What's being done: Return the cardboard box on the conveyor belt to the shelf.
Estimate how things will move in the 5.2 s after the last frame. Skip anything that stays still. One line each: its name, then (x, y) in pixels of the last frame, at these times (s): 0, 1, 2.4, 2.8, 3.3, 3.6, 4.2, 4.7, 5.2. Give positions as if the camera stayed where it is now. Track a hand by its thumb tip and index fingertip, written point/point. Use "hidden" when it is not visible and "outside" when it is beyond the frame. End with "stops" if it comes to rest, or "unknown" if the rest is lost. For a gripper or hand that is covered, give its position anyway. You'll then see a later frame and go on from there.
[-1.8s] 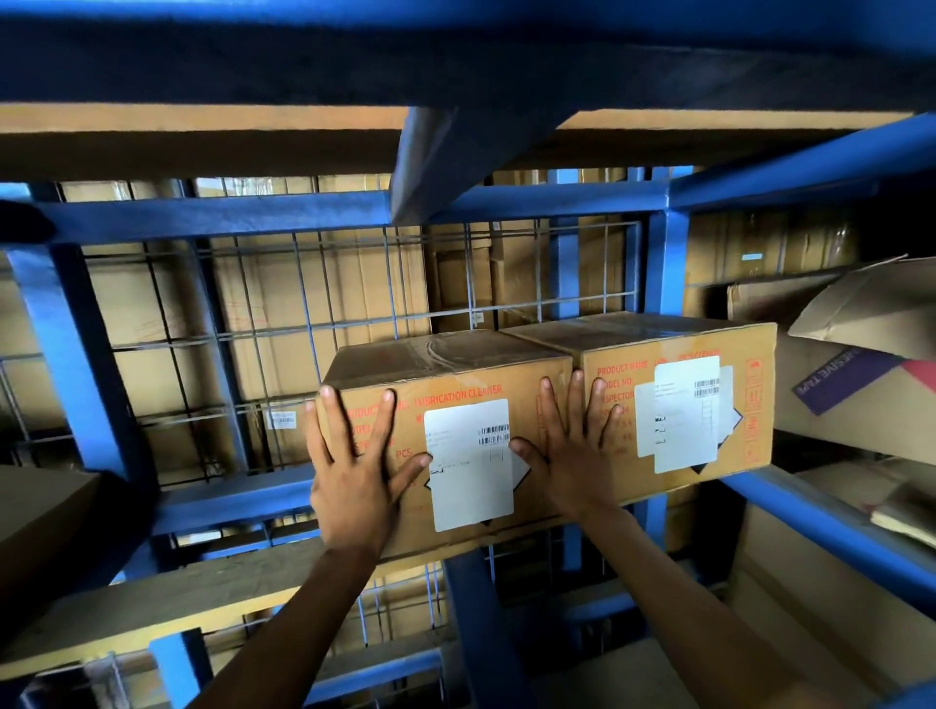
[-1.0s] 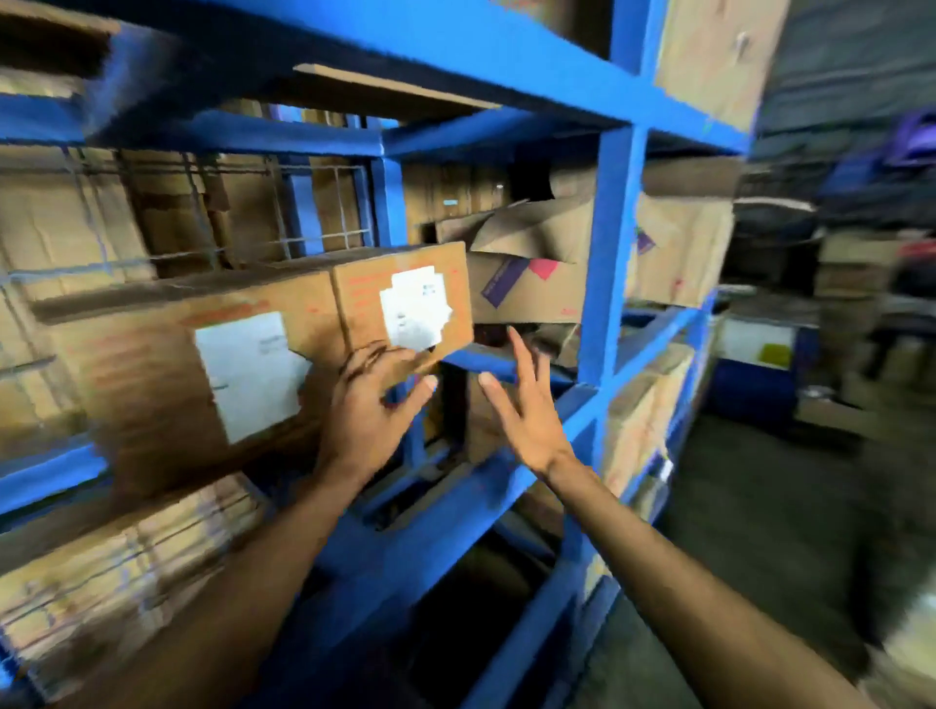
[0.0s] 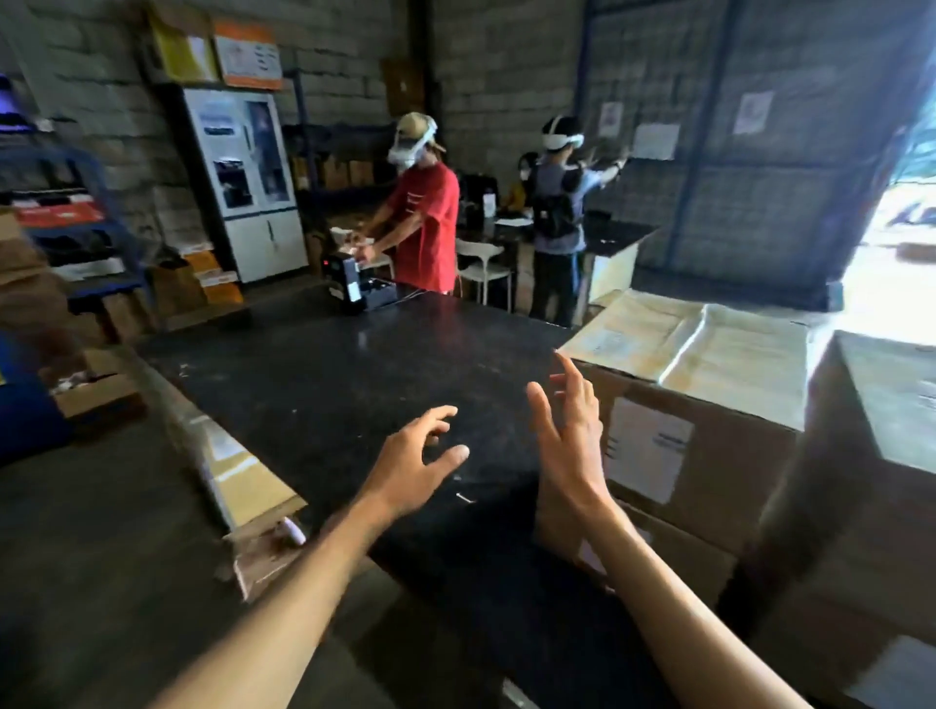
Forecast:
cardboard box with yellow print and white label: (680, 409) (644, 392) outside outside hidden hidden hidden hidden hidden
left hand: (463, 449)/(455, 410) (555, 370)/(540, 365) outside unknown
right hand: (533, 384)/(553, 352) (726, 418)/(771, 407) (109, 372)/(90, 359) outside unknown

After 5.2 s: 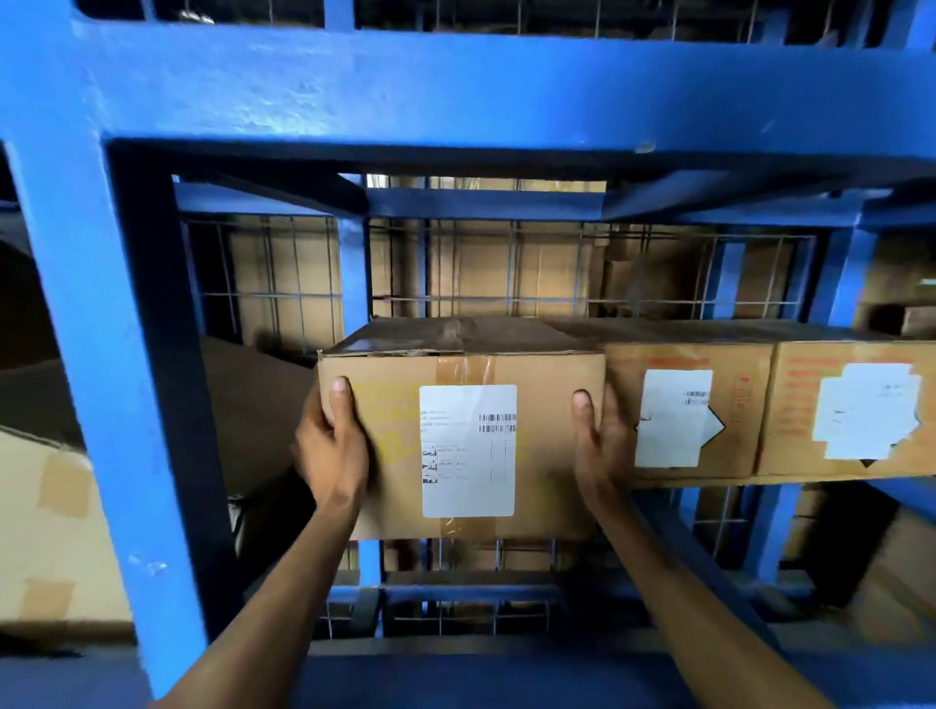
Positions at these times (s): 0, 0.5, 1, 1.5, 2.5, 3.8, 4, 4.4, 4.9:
cardboard box with yellow print and white label: (462, 436) (457, 417) (454, 411) (451, 410) (474, 404) stops
left hand: (329, 383)/(336, 377) (354, 367)/(333, 345) (474, 433)/(423, 376) (475, 440)/(423, 374) (674, 505)/(658, 449) unknown
right hand: (581, 398)/(586, 376) (536, 376)/(576, 360) (514, 399)/(558, 367) (507, 408)/(550, 367) (742, 510)/(790, 467) unknown

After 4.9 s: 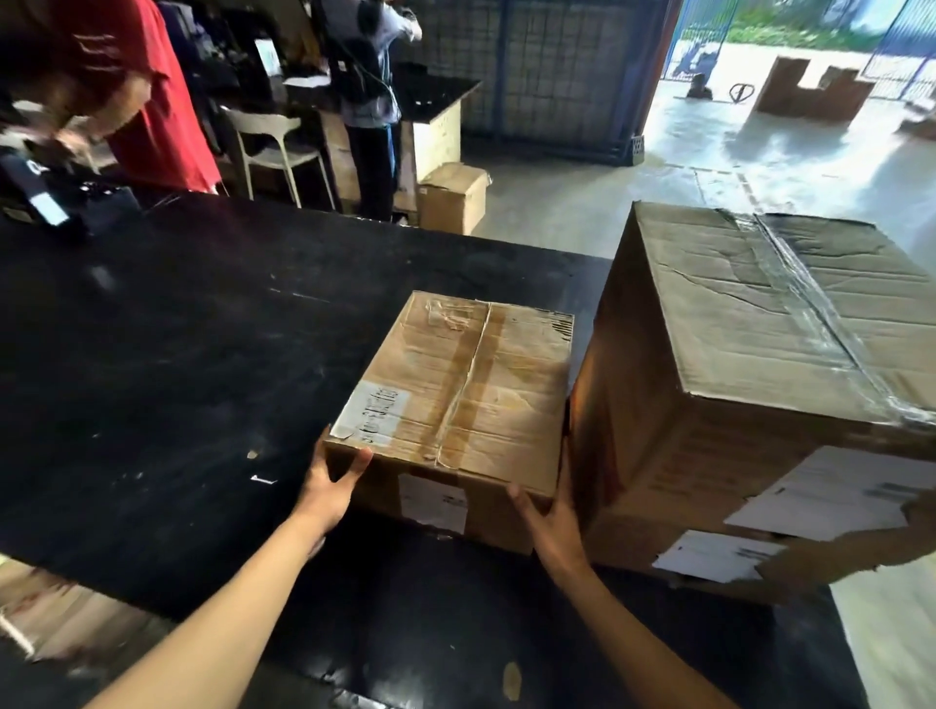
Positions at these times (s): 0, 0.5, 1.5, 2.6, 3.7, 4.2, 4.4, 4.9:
cardboard box with yellow print and torn-corner label: (453, 424) (326, 456) hidden hidden hidden hidden hidden hidden
left hand: (371, 445)/(337, 422) (191, 417)/(182, 416) unknown
right hand: (508, 478)/(551, 440) (438, 369)/(453, 335) unknown

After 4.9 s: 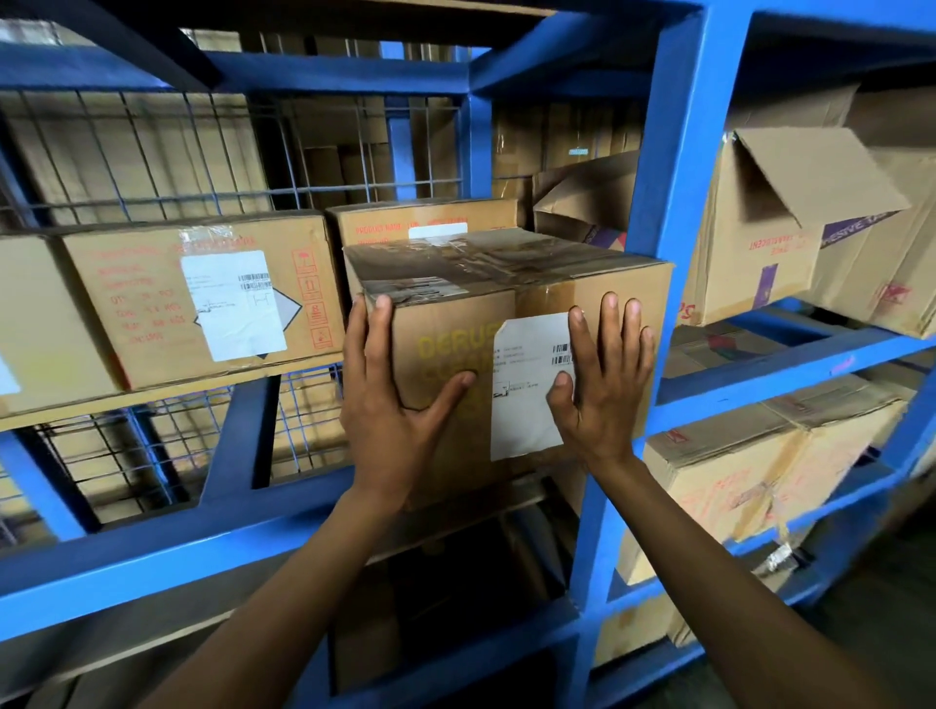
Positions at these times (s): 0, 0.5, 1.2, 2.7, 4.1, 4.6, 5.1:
cardboard box with yellow print and torn-corner label: (505, 363) (410, 385) stops
left hand: (465, 365)/(375, 294) (487, 383)/(459, 327) outside unknown
right hand: (561, 358)/(580, 299) (598, 376)/(634, 315) unknown

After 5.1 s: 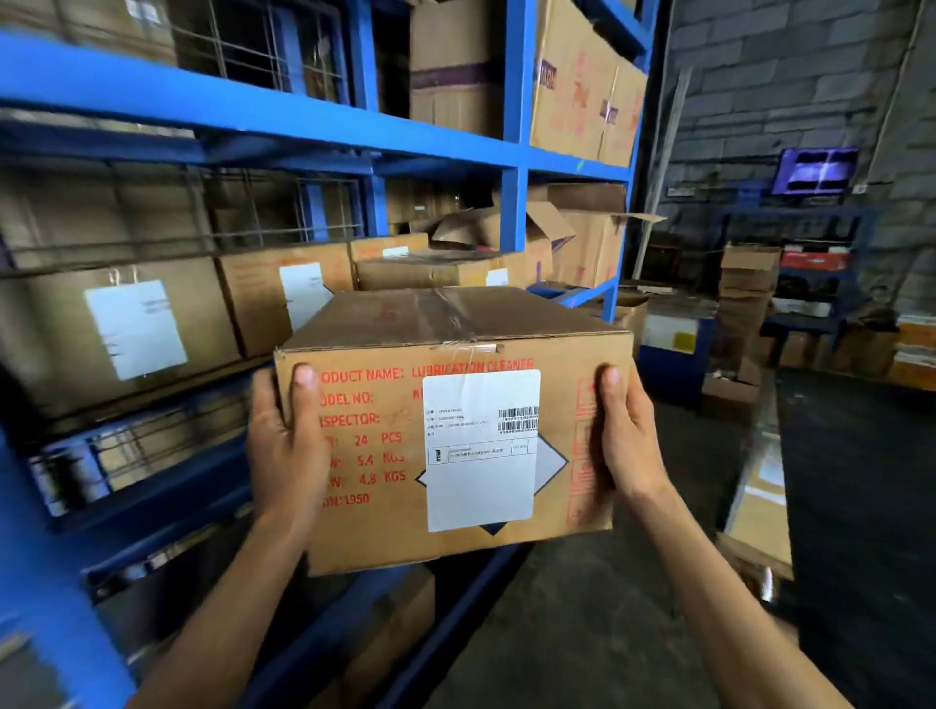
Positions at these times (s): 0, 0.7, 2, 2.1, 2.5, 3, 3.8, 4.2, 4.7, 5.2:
red-printed cardboard box with taped top: (461, 431) (394, 353) (417, 313) (420, 311) (420, 310) (415, 308) (422, 312) stops
left hand: (295, 367)/(310, 369) (279, 308)/(275, 314) (371, 302)/(333, 286) (371, 298)/(339, 282) (380, 310)/(364, 285) (373, 309)/(358, 287) (358, 317)/(329, 288) (214, 382)/(196, 369) outside unknown
right hand: (602, 366)/(581, 353) (488, 296)/(476, 290) (461, 286)/(468, 266) (461, 288)/(470, 265) (433, 302)/(441, 267) (429, 301)/(439, 266) (410, 302)/(410, 266) (279, 358)/(259, 302) outside unknown

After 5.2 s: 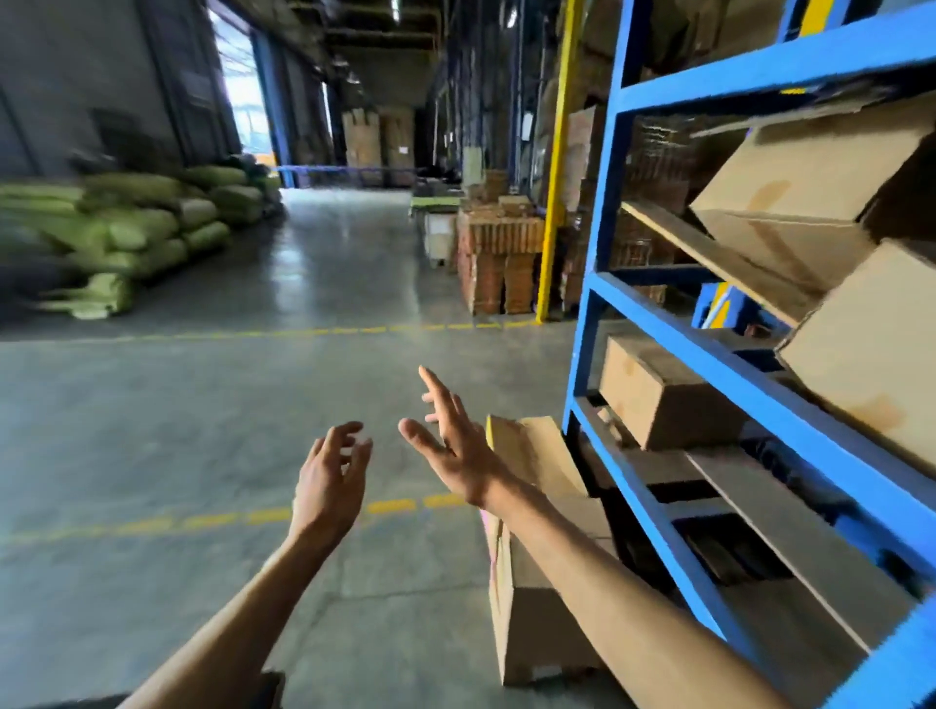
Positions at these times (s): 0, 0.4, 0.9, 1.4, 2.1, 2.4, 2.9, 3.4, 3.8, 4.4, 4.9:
red-printed cardboard box with creased top: hidden outside outside outside outside outside (205, 659) outside outside hidden hidden
left hand: (363, 443)/(362, 430) (74, 655)/(69, 635) outside outside outside outside (82, 529)/(111, 499) (338, 519)/(376, 473) (510, 539)/(562, 573) outside outside
right hand: (399, 419)/(419, 370) (150, 607)/(183, 522) outside outside outside (39, 611)/(118, 584) (431, 503)/(429, 482) outside/(856, 609) unknown

